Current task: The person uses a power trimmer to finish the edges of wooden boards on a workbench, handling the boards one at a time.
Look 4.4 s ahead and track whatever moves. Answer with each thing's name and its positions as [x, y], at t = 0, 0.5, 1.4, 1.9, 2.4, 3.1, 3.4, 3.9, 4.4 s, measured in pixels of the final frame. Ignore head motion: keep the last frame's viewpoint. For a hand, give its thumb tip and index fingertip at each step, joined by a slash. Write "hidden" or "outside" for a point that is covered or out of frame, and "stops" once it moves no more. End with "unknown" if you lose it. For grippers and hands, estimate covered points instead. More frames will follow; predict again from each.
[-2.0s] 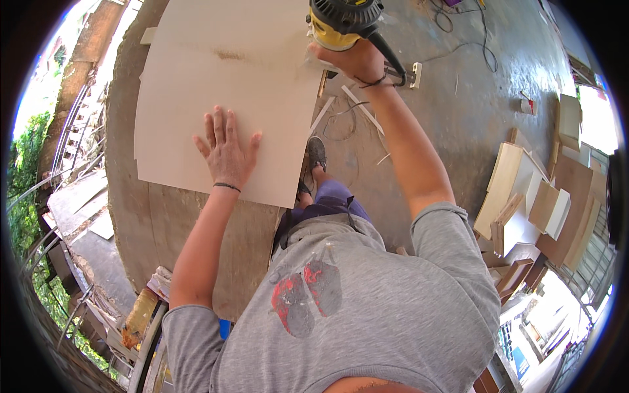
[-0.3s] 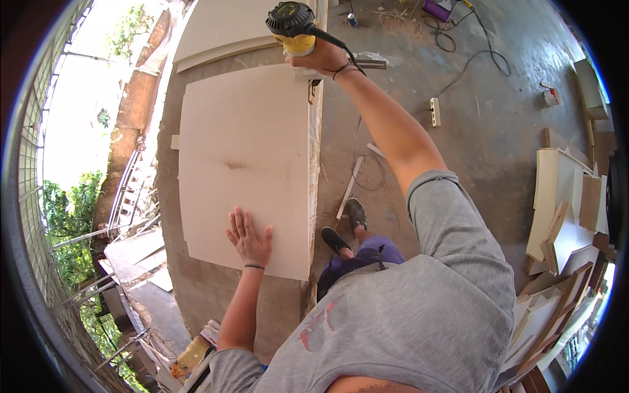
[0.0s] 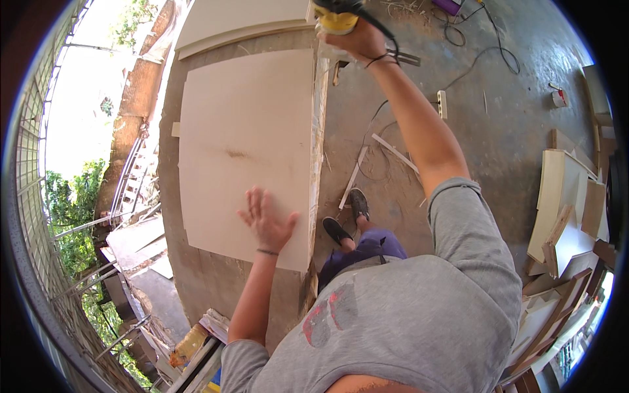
yellow and black power trimmer: [337, 14] [426, 107] [328, 51] [320, 59] [319, 145] [328, 270] [392, 263] [438, 263] [448, 257]
pale board with brown stain: [246, 157] [246, 157] [247, 157] [250, 164] [247, 175] [239, 169] [240, 166] [247, 152] [239, 168]
left hand: [295, 211]/[267, 190] [304, 135]/[295, 115] [310, 238]/[294, 214] [270, 223]/[259, 208] [272, 212]/[261, 195] [300, 199]/[275, 180] [310, 222]/[289, 194] [271, 256]/[258, 228] [275, 236]/[259, 208]
right hand: [322, 35]/[327, 12] [388, 124]/[398, 107] [311, 81]/[321, 58] [302, 89]/[315, 70] [303, 181]/[306, 158] [320, 281]/[321, 255] [361, 271]/[370, 262] [405, 263]/[424, 252] [415, 255]/[439, 242]

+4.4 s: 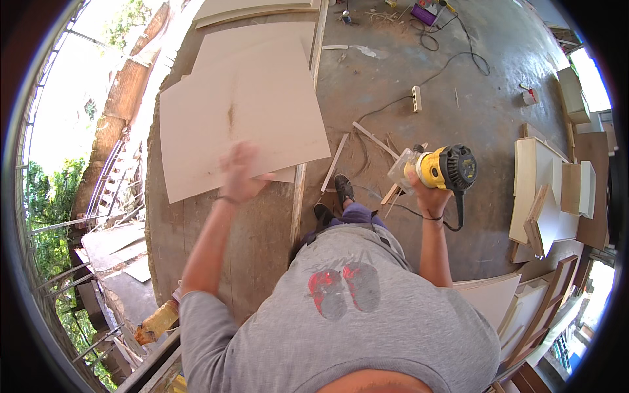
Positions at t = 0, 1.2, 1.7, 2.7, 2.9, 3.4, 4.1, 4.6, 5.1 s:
yellow and black power trimmer: [441, 168] [338, 104] [334, 99] [341, 180] [335, 194] [393, 197] [329, 203] [343, 159] [336, 99]
pale board with brown stain: [241, 110] [243, 128] [241, 134] [243, 134] [242, 131] [241, 134] [245, 125] [248, 134] [251, 133]
left hand: [268, 179]/[255, 150] [264, 202]/[243, 158] [267, 198]/[246, 156] [269, 193]/[246, 152] [267, 192]/[245, 150] [325, 180]/[305, 149] [272, 142]/[248, 128] [276, 145]/[254, 129] [276, 148]/[254, 132]
right hand: [410, 171]/[429, 155] [319, 136]/[322, 115] [313, 132]/[320, 110] [319, 202]/[318, 182] [318, 212]/[318, 182] [358, 210]/[368, 189] [320, 202]/[320, 184] [317, 178]/[319, 158] [312, 130]/[317, 106]

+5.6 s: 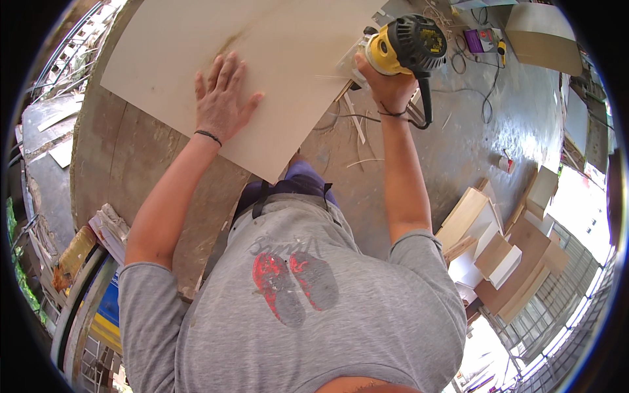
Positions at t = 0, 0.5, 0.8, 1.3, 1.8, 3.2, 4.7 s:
yellow and black power trimmer: [403, 47] [418, 18] [406, 20] [421, 7] [461, 100] [415, 38] [444, 170]
left hand: [256, 93]/[242, 61] [250, 95]/[236, 64] [246, 94]/[234, 64] [245, 96]/[231, 66] [348, 55]/[351, 28] [343, 16]/[343, 13] [166, 122]/[137, 126]
right hand: [355, 59]/[381, 42] [376, 30]/[401, 19] [368, 33]/[392, 18] [388, 18]/[408, 10] [423, 89]/[446, 84] [372, 45]/[389, 36] [419, 161]/[445, 156]

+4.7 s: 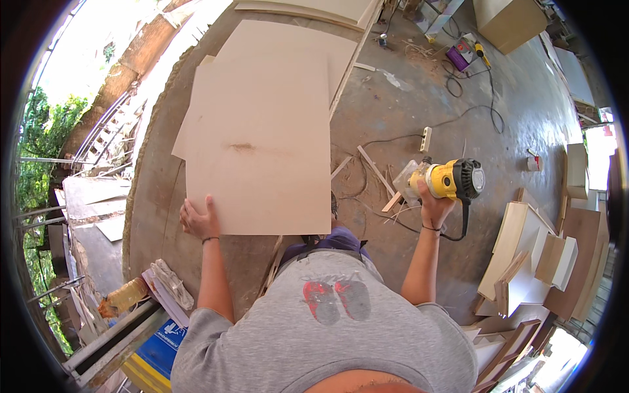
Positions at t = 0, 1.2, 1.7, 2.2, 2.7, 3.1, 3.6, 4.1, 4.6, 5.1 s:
yellow and black power trimmer: [447, 181] [371, 140] [366, 134] [353, 147] [348, 164] [335, 196] [336, 226] [346, 276] [358, 260] [336, 208]
pale board with brown stain: [258, 145] [272, 139] [260, 164] [258, 165] [253, 167] [256, 161] [260, 153] [268, 155] [268, 155] [271, 137]
thin pale offcut strip: hidden hidden hidden hidden hidden hidden [329, 194] [351, 212] [407, 158] hidden
left hand: [211, 195]/[186, 199] [276, 204]/[266, 158] [280, 198]/[270, 154] stops
right hand: [421, 181]/[444, 168] [340, 161]/[349, 145] [336, 155]/[352, 138] [321, 171]/[337, 152] [315, 186]/[328, 168] [305, 214]/[312, 198] [308, 241]/[316, 223] [330, 266]/[338, 247] [335, 265]/[341, 238] [311, 217]/[315, 208]

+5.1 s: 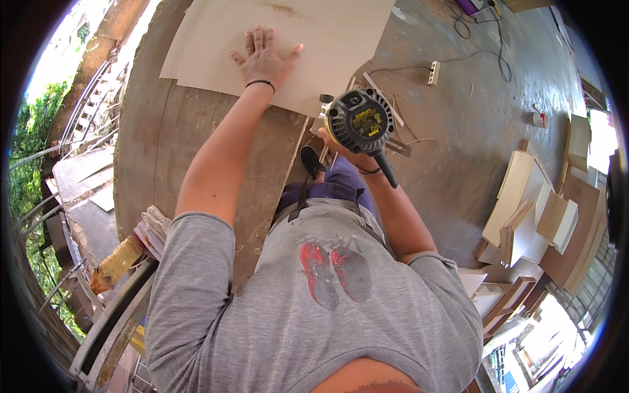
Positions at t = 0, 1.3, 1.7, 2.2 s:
yellow and black power trimmer: [357, 121] [390, 25] outside outside
pale board with brown stain: [283, 37] [292, 26] [289, 21] [286, 24]
left hand: [299, 49]/[268, 28] [296, 57]/[269, 33] [293, 63]/[266, 39] [287, 70]/[261, 46]
right hand: [328, 132]/[333, 121] [354, 46]/[364, 26] [364, 14]/outside outside

